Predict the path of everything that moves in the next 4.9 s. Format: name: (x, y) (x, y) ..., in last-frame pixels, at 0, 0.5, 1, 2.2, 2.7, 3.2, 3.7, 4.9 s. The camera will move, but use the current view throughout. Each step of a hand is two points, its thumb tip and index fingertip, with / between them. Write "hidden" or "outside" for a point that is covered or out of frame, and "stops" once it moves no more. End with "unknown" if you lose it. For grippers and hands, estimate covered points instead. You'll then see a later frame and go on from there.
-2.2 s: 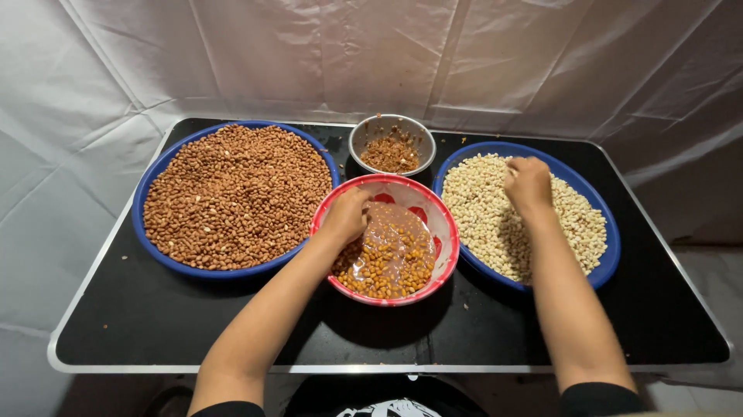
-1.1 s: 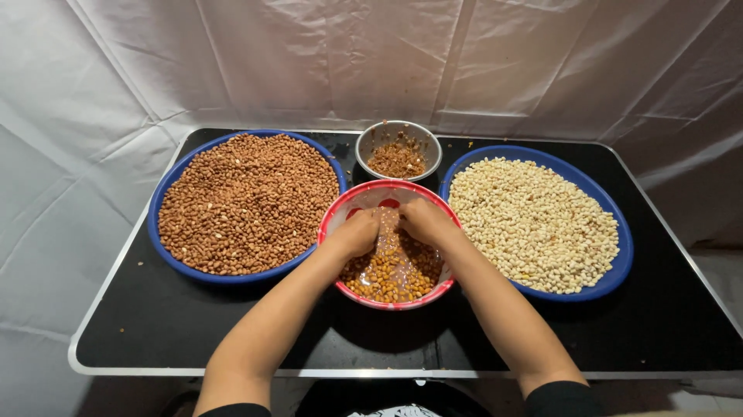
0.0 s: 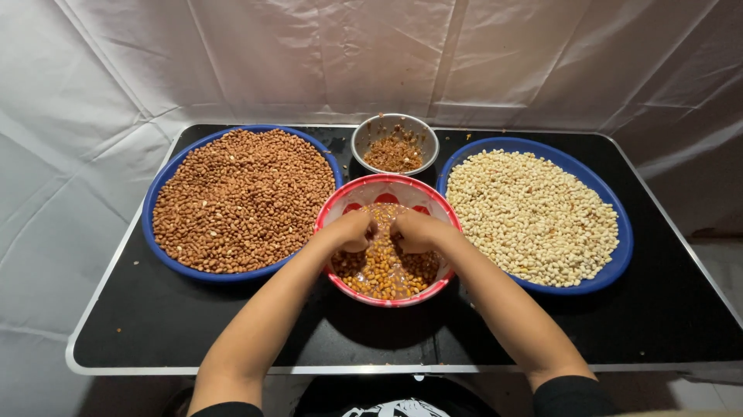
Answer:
handful of soaked peanuts: (382, 235) (383, 251) (384, 248) (382, 224) (386, 214) (385, 211) (382, 207) (383, 226)
left hand: (370, 244)/(376, 237) (364, 262)/(376, 260) (368, 253)/(379, 248) (382, 233)/(379, 218) (383, 216)/(388, 206) (385, 211)/(389, 207) (379, 208)/(380, 205) (372, 235)/(368, 224)
right hand: (399, 243)/(394, 241) (410, 258)/(398, 254) (411, 260)/(390, 256) (384, 221)/(398, 226) (383, 221)/(390, 216) (386, 207)/(395, 228) (391, 213)/(386, 204) (396, 226)/(398, 223)

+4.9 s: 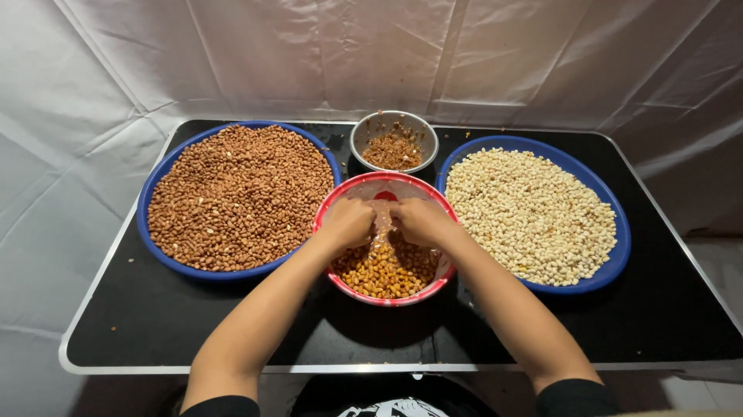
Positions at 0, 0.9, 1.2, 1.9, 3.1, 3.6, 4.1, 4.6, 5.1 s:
handful of soaked peanuts: (382, 225) (382, 218) (379, 229) (375, 236) (386, 213) (391, 211) (374, 229) (382, 229) (381, 225)
left hand: (371, 234)/(366, 222) (378, 213)/(385, 216) (370, 220)/(363, 221) (373, 238)/(369, 232) (380, 219)/(381, 210) (369, 213)/(369, 206) (375, 229)/(379, 221) (361, 232)/(363, 223) (366, 225)/(366, 219)
right hand: (394, 225)/(397, 222) (388, 223)/(386, 211) (400, 232)/(393, 227) (381, 246)/(377, 234) (394, 181)/(392, 211) (401, 208)/(390, 207) (460, 208)/(459, 182) (402, 234)/(402, 233) (392, 226)/(399, 227)

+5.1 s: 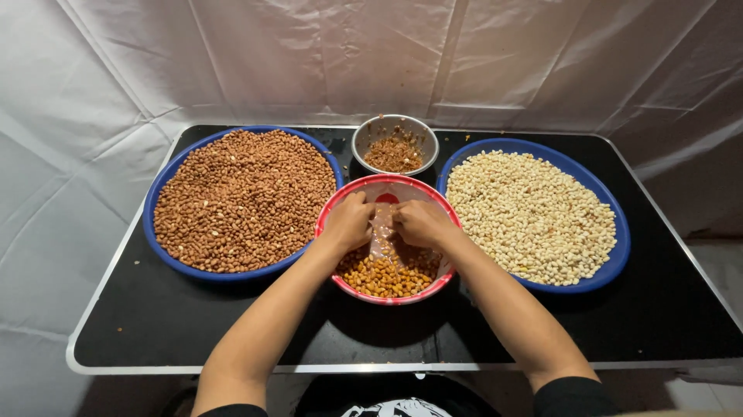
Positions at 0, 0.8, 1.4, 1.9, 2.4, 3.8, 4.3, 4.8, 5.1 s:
handful of soaked peanuts: (383, 226) (387, 203) (382, 207) (368, 226) (383, 251) (370, 214) (372, 212) (381, 251) (385, 237)
left hand: (368, 226)/(368, 220) (386, 209)/(391, 195) (381, 209)/(382, 208) (373, 220)/(369, 206) (364, 252)/(373, 243) (370, 181)/(380, 201) (386, 213)/(376, 200) (383, 278)/(387, 255) (377, 240)/(378, 231)
right hand: (394, 227)/(401, 227) (393, 211)/(383, 188) (385, 211)/(383, 203) (520, 185)/(522, 177) (396, 274)/(386, 249) (377, 222)/(372, 212) (411, 195)/(410, 191) (462, 211)/(463, 187) (395, 257)/(395, 244)

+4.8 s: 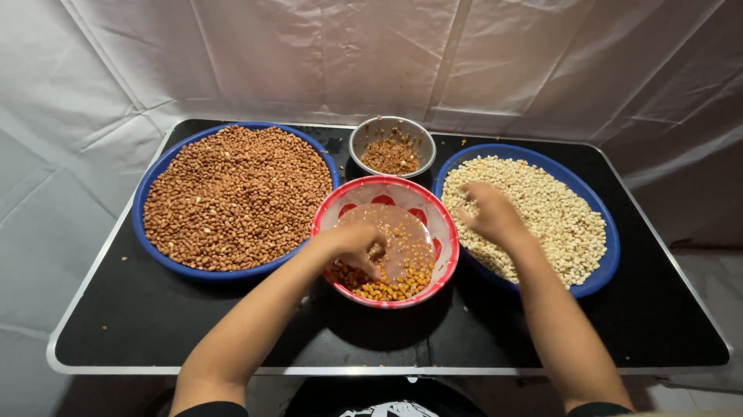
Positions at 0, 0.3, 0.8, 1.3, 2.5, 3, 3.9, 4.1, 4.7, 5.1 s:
handful of soaked peanuts: (375, 253) (380, 239) (378, 222) (375, 214) (385, 205) (378, 232) (379, 240) (380, 251) (381, 244) (382, 252)
left hand: (377, 280)/(382, 257) (371, 241)/(373, 232) (379, 223)/(372, 225) (375, 195)/(380, 213) (385, 204)/(384, 204) (368, 240)/(365, 233) (354, 238)/(378, 238) (354, 251)/(379, 252) (363, 243)/(368, 243) (368, 264)/(374, 249)
right hand: (457, 215)/(459, 191) (390, 259)/(390, 246) (385, 226)/(385, 217) (383, 221)/(382, 209) (386, 202)/(384, 201) (393, 240)/(388, 236) (409, 248)/(389, 244) (413, 259)/(385, 256) (408, 248)/(391, 243) (400, 259)/(390, 247)

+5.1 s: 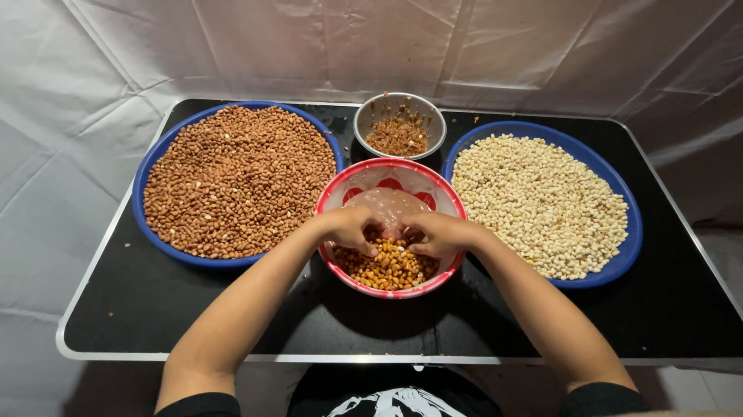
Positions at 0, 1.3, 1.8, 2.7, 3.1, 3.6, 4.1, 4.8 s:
handful of soaked peanuts: (390, 242) (395, 253) (388, 242) (382, 228) (386, 227) (391, 234) (391, 227) (389, 222)
left hand: (375, 255)/(381, 238) (397, 284)/(405, 245) (373, 238)/(371, 215) (375, 224)/(378, 202) (375, 233)/(375, 220) (378, 237)/(379, 236) (384, 221)/(393, 217) (403, 219)/(399, 220)
right hand: (409, 250)/(398, 237) (498, 189)/(500, 169) (416, 284)/(416, 275) (458, 209)/(457, 194) (398, 249)/(398, 228) (402, 247)/(399, 236) (390, 235)/(379, 211) (392, 218)/(388, 215)

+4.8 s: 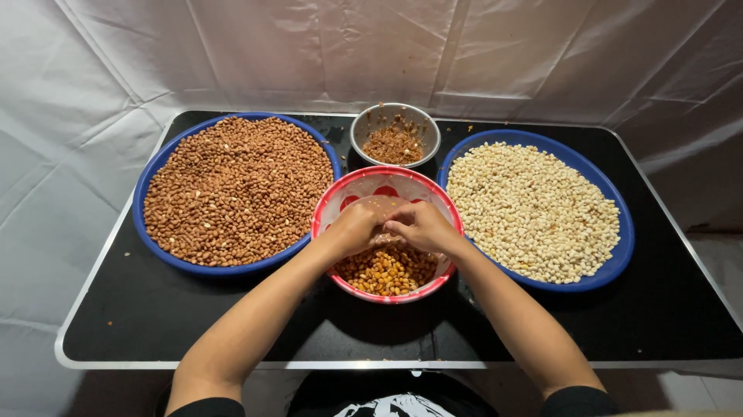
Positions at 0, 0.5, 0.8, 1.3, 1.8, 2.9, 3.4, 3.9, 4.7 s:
handful of soaked peanuts: (384, 228) (384, 235) (381, 238) (384, 249) (382, 229) (375, 240) (376, 220) (379, 216) (379, 214)
left hand: (398, 225)/(394, 226) (374, 252)/(373, 224) (363, 239)/(360, 231) (356, 276)/(373, 247) (372, 228)/(372, 220) (370, 233)/(367, 219) (374, 226)/(369, 215) (374, 231)/(370, 221) (382, 230)/(379, 217)
right hand: (388, 225)/(384, 222) (398, 253)/(399, 238) (405, 236)/(406, 232) (402, 261)/(392, 242) (398, 231)/(394, 222) (380, 284)/(377, 243) (383, 221)/(398, 229) (380, 204)/(393, 217) (389, 198)/(396, 217)

